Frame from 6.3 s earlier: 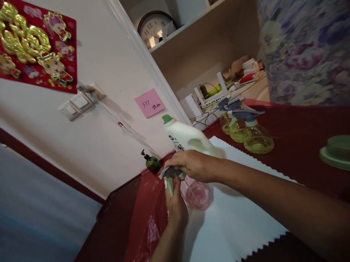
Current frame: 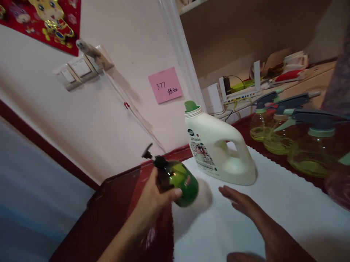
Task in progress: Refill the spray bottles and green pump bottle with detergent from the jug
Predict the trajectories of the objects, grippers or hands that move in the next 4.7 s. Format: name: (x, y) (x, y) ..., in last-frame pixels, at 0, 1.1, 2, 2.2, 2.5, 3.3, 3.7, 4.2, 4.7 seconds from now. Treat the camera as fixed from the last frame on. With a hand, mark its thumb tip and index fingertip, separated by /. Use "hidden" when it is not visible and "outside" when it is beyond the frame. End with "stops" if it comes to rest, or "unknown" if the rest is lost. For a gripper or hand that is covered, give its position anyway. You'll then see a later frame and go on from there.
green pump bottle: (179, 183) (223, 225) (222, 225) (222, 227) (224, 232) (223, 217) (222, 221) (223, 221) (223, 224)
black pump head with white tube: (156, 159) (201, 182) (194, 187) (194, 187) (193, 192) (137, 166) (162, 179) (164, 186) (158, 192)
left hand: (182, 187)/(173, 165) (138, 200)/(135, 193) (155, 170)/(155, 166) (184, 199)/(187, 175) (197, 205)/(200, 184) (135, 168)/(138, 161) (162, 182)/(161, 181) (164, 189)/(162, 188) outside/(208, 187)
right hand: (235, 243)/(224, 188) (237, 248)/(224, 191) (236, 249)/(218, 192) (237, 257)/(216, 193) outside/(211, 197) (232, 245)/(222, 186) (236, 254)/(219, 189) (234, 254)/(218, 189) (233, 257)/(217, 190)

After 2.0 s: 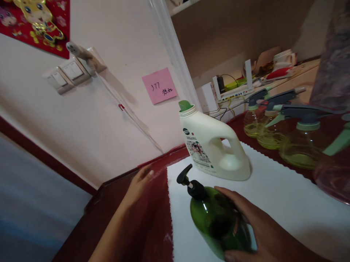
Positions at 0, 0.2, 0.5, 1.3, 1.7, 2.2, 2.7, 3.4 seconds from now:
green pump bottle: (219, 221) (219, 223) (221, 227) (220, 213) (219, 216) (219, 217) (219, 219) (192, 199)
black pump head with white tube: (192, 186) (192, 186) (190, 191) (133, 168) (160, 180) (163, 186) (157, 194) (157, 194)
left hand: (153, 171)/(152, 167) (180, 198)/(184, 174) (193, 203)/(196, 182) (131, 170)/(134, 162) (160, 183)/(159, 182) (163, 190)/(160, 189) (232, 261)/(204, 185) (201, 208)/(182, 179)
right hand: (234, 244)/(214, 189) (234, 252)/(213, 190) outside/(208, 194) (229, 240)/(219, 183) (233, 248)/(216, 186) (232, 249)/(214, 186) (230, 251)/(213, 187) (248, 200)/(241, 171)

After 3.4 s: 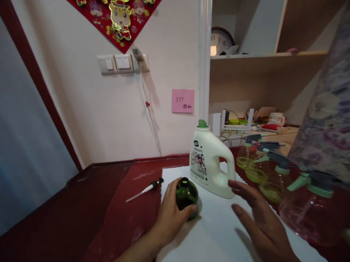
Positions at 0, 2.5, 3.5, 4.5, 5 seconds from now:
white detergent jug with green spout: (210, 162) hidden (241, 188) (240, 186) (240, 185)

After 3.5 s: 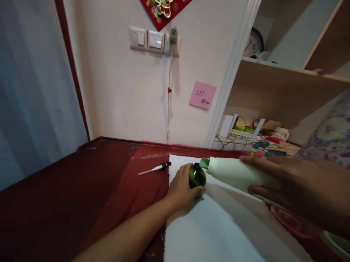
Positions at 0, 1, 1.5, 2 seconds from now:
right hand: (251, 184)/(243, 163) (251, 179)/(240, 161) (255, 178)/(240, 162) (255, 177)/(240, 162)

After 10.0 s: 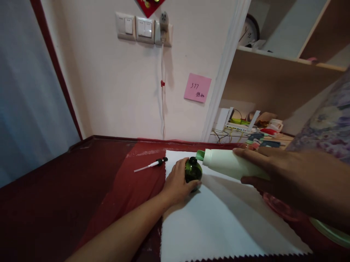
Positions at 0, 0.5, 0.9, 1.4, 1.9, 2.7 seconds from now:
green pump bottle: (193, 172) (193, 172) (194, 172) (195, 171) (196, 170) (201, 171)
white detergent jug with green spout: hidden (252, 162) (240, 157) (230, 151) (215, 153) (224, 147)
left hand: (197, 182)/(190, 159) (197, 181)/(189, 159) (197, 181)/(189, 158) (196, 178)/(189, 158) (194, 179)/(186, 157) (164, 138)/(181, 135)

